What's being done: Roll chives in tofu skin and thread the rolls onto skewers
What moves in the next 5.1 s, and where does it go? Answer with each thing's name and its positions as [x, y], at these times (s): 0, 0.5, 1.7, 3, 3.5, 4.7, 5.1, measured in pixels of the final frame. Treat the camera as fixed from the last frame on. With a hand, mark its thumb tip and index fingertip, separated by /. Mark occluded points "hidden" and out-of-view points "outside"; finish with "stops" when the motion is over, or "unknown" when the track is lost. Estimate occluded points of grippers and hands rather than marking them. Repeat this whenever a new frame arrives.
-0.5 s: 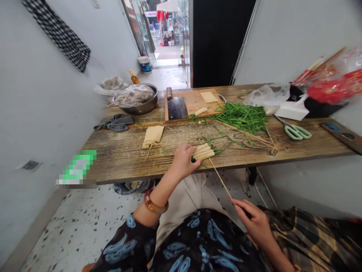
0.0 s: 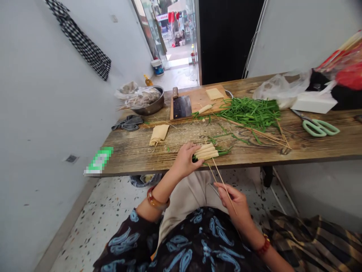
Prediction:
bamboo skewer: [217, 184] [217, 184] [218, 181] [266, 178] [229, 179] hidden [223, 186]
right hand: [219, 189]/[214, 185] [218, 185]/[213, 181] [219, 184]/[215, 182] [298, 203]/[291, 198] [250, 219]/[230, 204] [243, 210]/[237, 204] [231, 199]/[223, 192]

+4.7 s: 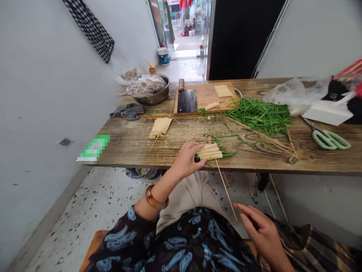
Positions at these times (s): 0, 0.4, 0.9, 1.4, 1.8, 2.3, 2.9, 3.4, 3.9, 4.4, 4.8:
bamboo skewer: hidden [224, 189] [223, 189] [222, 187] [221, 187] [219, 183] [216, 179] [215, 176] [214, 175] [213, 174] [212, 172]
right hand: [242, 216]/[236, 208] [232, 204]/[223, 196] [230, 201]/[222, 193] [226, 200]/[219, 193] [224, 199]/[219, 195] [223, 196]/[218, 195] [219, 191]/[214, 193] [217, 186]/[214, 187] [217, 185]/[213, 187] [216, 182]/[212, 184] [214, 179]/[212, 182]

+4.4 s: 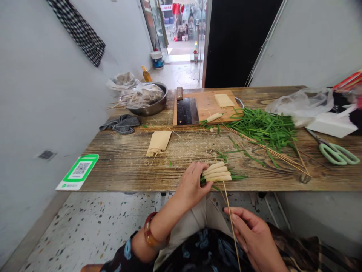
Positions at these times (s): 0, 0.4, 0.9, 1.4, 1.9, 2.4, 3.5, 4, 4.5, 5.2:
bamboo skewer: [224, 199] [223, 198] [222, 196] [222, 196] [225, 203] [224, 216] [216, 230] [220, 227] [222, 219] [228, 216]
right hand: [231, 213]/[224, 211] [228, 210]/[222, 209] [227, 207]/[221, 205] [225, 203]/[220, 202] [228, 204]/[219, 198] [229, 230]/[220, 225] [216, 224]/[212, 227] [217, 216]/[214, 219] [230, 213]/[221, 208] [231, 212]/[224, 208]

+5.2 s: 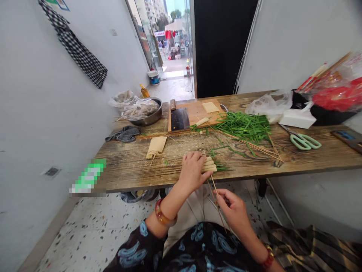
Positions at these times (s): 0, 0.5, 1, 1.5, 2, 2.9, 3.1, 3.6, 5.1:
skewered tofu skin chive rolls: [208, 164] [207, 164] [203, 168] [185, 148] [179, 151] [173, 144] [175, 124] [185, 111] [188, 112]
bamboo skewer: [215, 200] [214, 198] [214, 195] hidden hidden [189, 171] [189, 149] [188, 125] [188, 125]
left hand: [212, 173]/[208, 162] [211, 172]/[208, 162] [171, 159]/[171, 152] [159, 171]/[171, 157] [158, 159]/[166, 153] [162, 145]/[171, 145] [163, 149]/[169, 145] [173, 156]/[177, 154] [163, 146]/[165, 143]
right hand: [217, 196]/[213, 195] [216, 192]/[211, 194] [213, 206]/[209, 203] [198, 192]/[197, 193] [189, 194]/[187, 196] [181, 177]/[185, 182] [181, 150]/[183, 155] [183, 131]/[185, 135] [220, 136]/[217, 133]

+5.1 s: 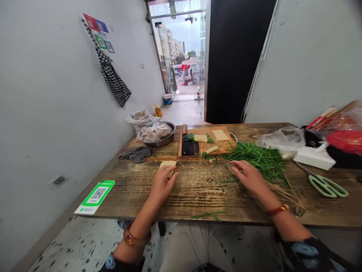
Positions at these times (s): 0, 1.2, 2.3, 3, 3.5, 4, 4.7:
tofu skin sheet: [168, 164] [169, 166] [172, 169] [172, 168] [171, 168] [169, 170] [207, 186]
left hand: [177, 174]/[178, 169] [167, 175]/[168, 174] [171, 178]/[172, 173] [171, 174]/[171, 176] [169, 173]/[170, 174] [170, 170]/[167, 174] [212, 200]/[212, 200]
right hand: [234, 169]/[231, 164] [231, 193]/[226, 191] [235, 199]/[229, 196] stops

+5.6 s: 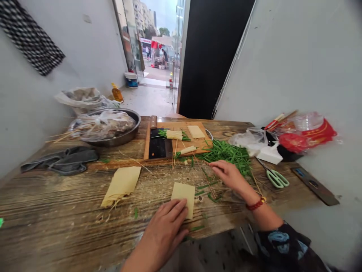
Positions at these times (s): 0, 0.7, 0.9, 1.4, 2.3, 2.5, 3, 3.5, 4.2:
tofu skin sheet: [183, 199] [183, 200] [182, 200] [181, 199] [182, 200] [181, 200] [182, 206] stops
small bunch of chives: hidden [223, 159] [225, 155] [235, 140] [222, 153] [229, 145] [223, 156] [221, 168] [218, 156]
left hand: [186, 231]/[194, 211] [185, 228]/[190, 213] [185, 228]/[190, 214] [184, 227]/[189, 214] [182, 228]/[189, 216] [182, 228]/[189, 215] [178, 214]/[184, 200] [223, 173]/[227, 158] [206, 158]/[205, 159]
right hand: [215, 168]/[209, 166] [223, 164]/[223, 162] [227, 157]/[226, 160] [240, 140]/[235, 144] [223, 154]/[223, 157] [232, 146]/[231, 151] [226, 153]/[230, 161] [217, 168]/[213, 174] [230, 157]/[228, 161]

